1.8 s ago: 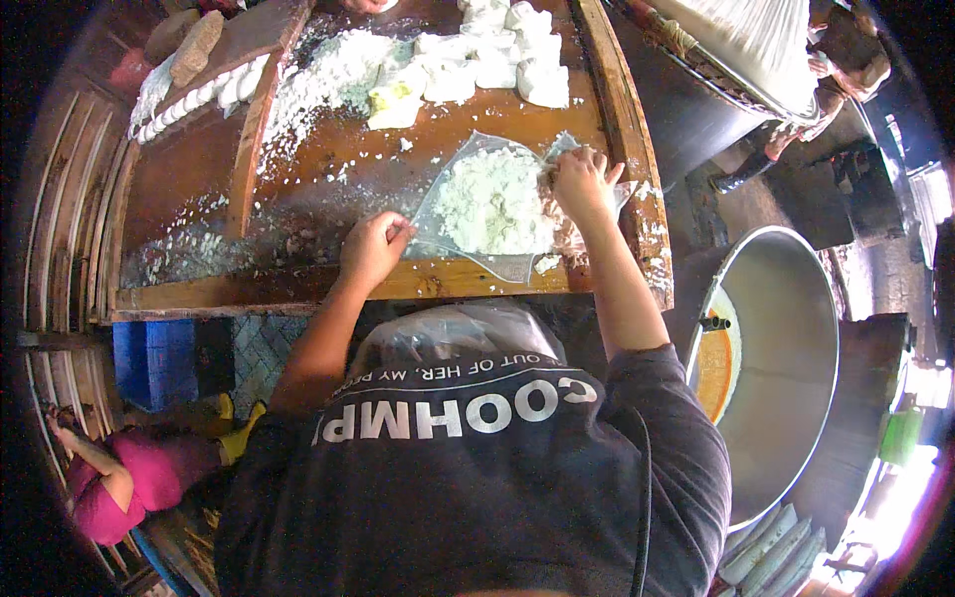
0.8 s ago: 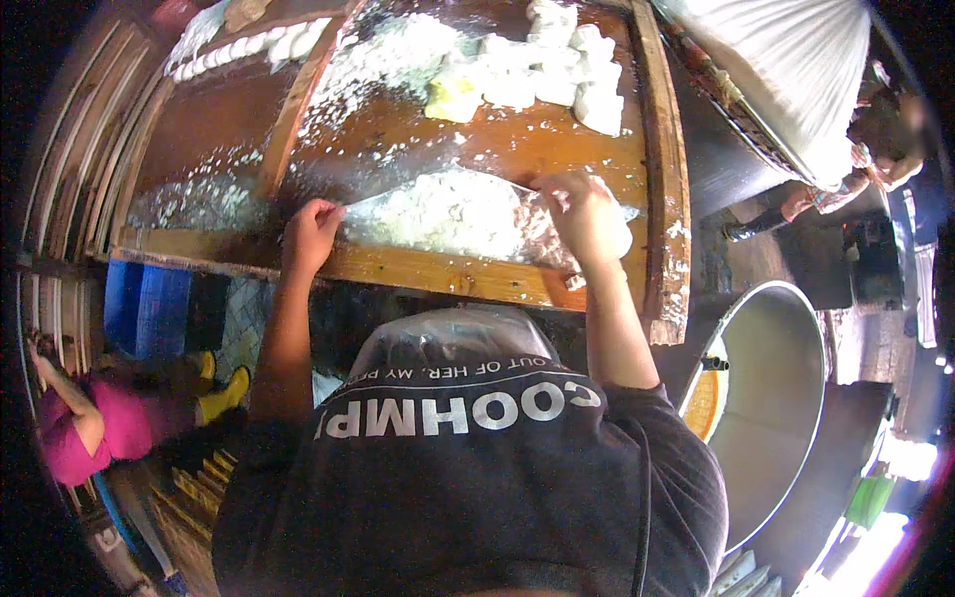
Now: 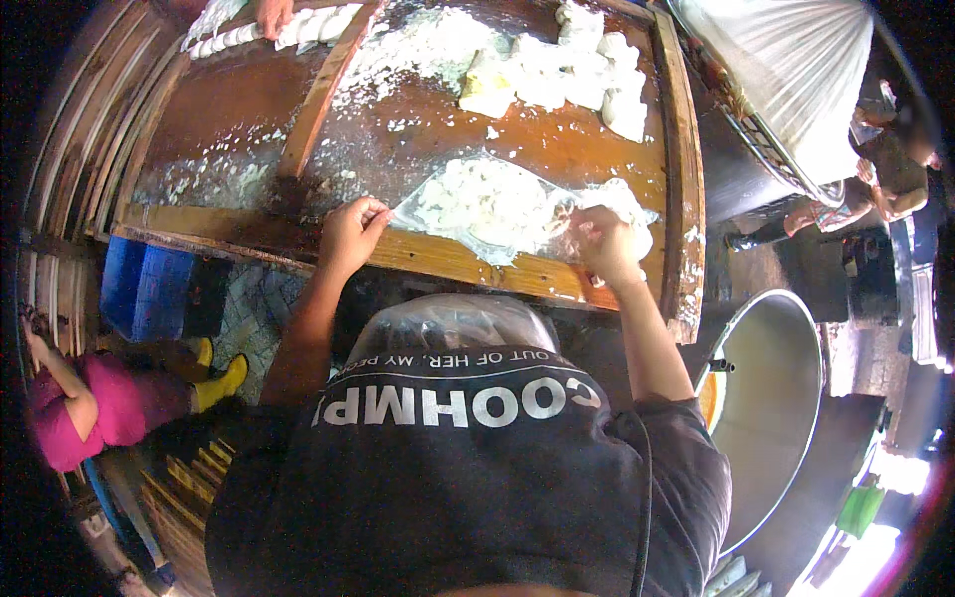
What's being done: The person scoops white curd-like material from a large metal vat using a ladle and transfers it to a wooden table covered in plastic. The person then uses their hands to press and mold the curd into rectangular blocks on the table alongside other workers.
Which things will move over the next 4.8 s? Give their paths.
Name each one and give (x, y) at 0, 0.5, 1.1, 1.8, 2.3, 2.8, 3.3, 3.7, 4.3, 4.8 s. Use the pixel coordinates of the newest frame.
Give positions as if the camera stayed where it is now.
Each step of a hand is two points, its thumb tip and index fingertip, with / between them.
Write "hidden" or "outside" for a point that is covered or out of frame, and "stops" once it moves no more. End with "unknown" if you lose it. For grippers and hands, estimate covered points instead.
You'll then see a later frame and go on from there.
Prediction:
thin cloth with white curd: (482, 206) (478, 205) (489, 200) (495, 201) (492, 186) (512, 134) (536, 111) stops
thin cloth with white curd: (624, 213) (624, 213) (624, 213) (624, 213) (624, 213) (624, 213) (624, 213) (578, 211) (570, 220) (565, 215)
left hand: (390, 213)/(382, 212) (390, 209)/(380, 206) (516, 255)/(522, 237) (489, 218)/(490, 208) (472, 173)/(463, 180) (409, 193)/(405, 178) (497, 217)/(493, 204) (486, 172)/(478, 171) (563, 200)/(567, 182) (569, 200)/(561, 188)
right hand: (572, 233)/(571, 228) (571, 206)/(576, 200) (500, 168)/(488, 161) (518, 239)/(518, 225) (499, 149)/(501, 149) (520, 136)/(521, 123) (664, 226)/(660, 204) (655, 208)/(659, 206) (574, 152)/(575, 147) (591, 228)/(593, 213)

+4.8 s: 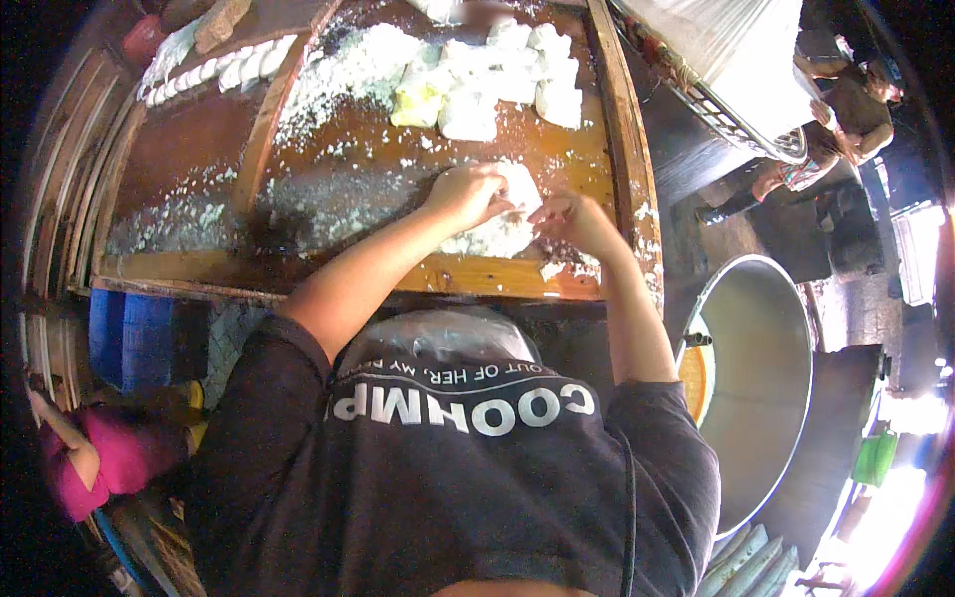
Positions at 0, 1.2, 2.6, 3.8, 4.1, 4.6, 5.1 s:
thin cloth with white curd: (500, 212) (517, 106) stops
left hand: (508, 197)/(499, 187) (420, 167)/(414, 176) (365, 217)/(365, 215) (294, 222)/(293, 219) (290, 222)/(289, 220) stops
right hand: (534, 221)/(535, 207) (464, 193)/(459, 183) (525, 230)/(542, 181) (450, 239)/(419, 203) (437, 234)/(412, 185) (354, 184)/(342, 165) (346, 148)/(333, 131)

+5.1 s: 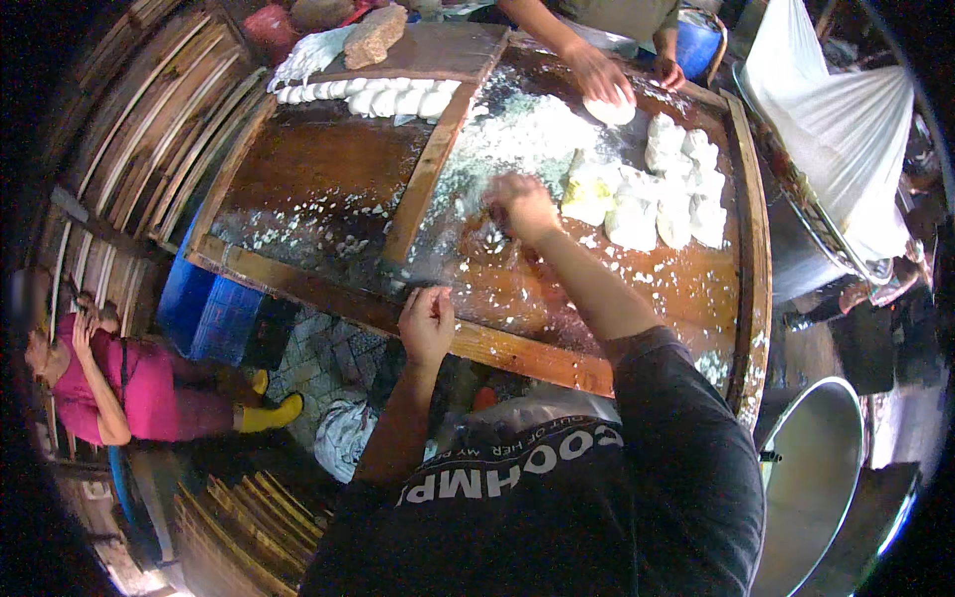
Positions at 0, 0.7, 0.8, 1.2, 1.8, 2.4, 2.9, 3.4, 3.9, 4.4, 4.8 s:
left hand: (446, 295)/(445, 291) (467, 301)/(469, 298) (476, 308)/(478, 305) (388, 270)/(429, 259) (285, 441)/(314, 416) (218, 542)/(261, 473) unknown
right hand: (507, 220)/(496, 199) (518, 285)/(579, 239) (513, 281)/(573, 234) (463, 231)/(507, 182) (472, 210)/(498, 169) (473, 205)/(499, 169) unknown

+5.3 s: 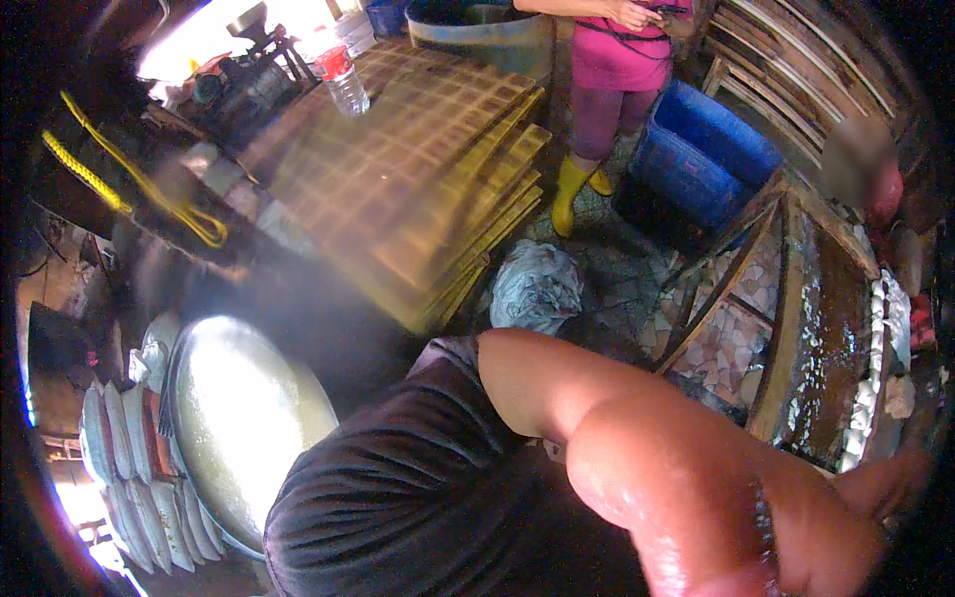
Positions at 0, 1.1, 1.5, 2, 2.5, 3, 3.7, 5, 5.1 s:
stack of white cloths: (897, 310) (897, 310) (897, 310) (897, 310) (906, 289) (791, 238) (737, 463) outside outside

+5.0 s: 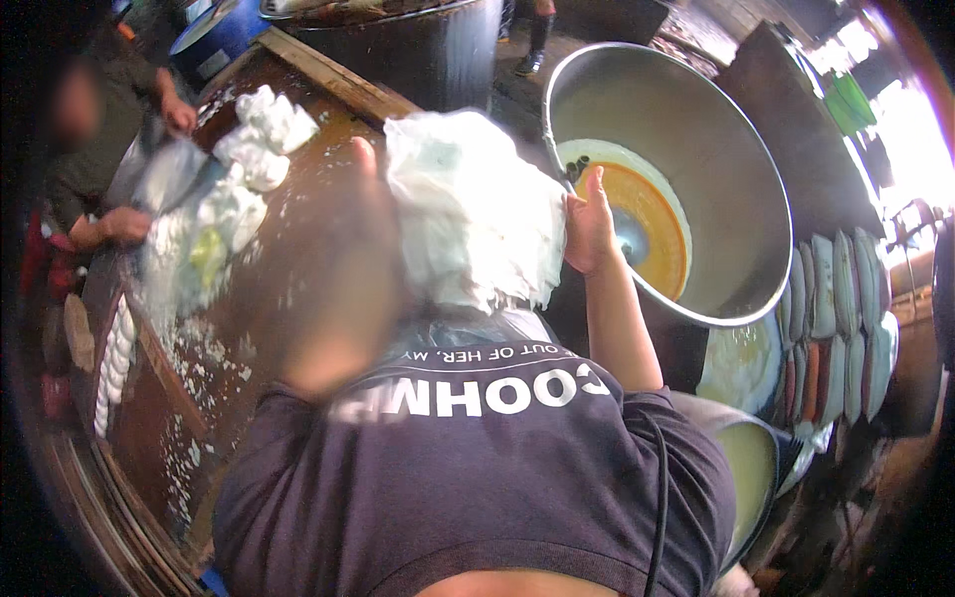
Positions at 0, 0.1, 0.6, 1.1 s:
stack of white cloths: (475, 209) (486, 209) (518, 267) (517, 244)
left hand: (377, 157)/(428, 161) (410, 170)/(452, 171) (520, 276)/(541, 254) (513, 249)/(523, 238)
right hand: (587, 170)/(526, 180) (585, 196)/(552, 187) (586, 351)/(587, 335) (535, 542)/(547, 530)

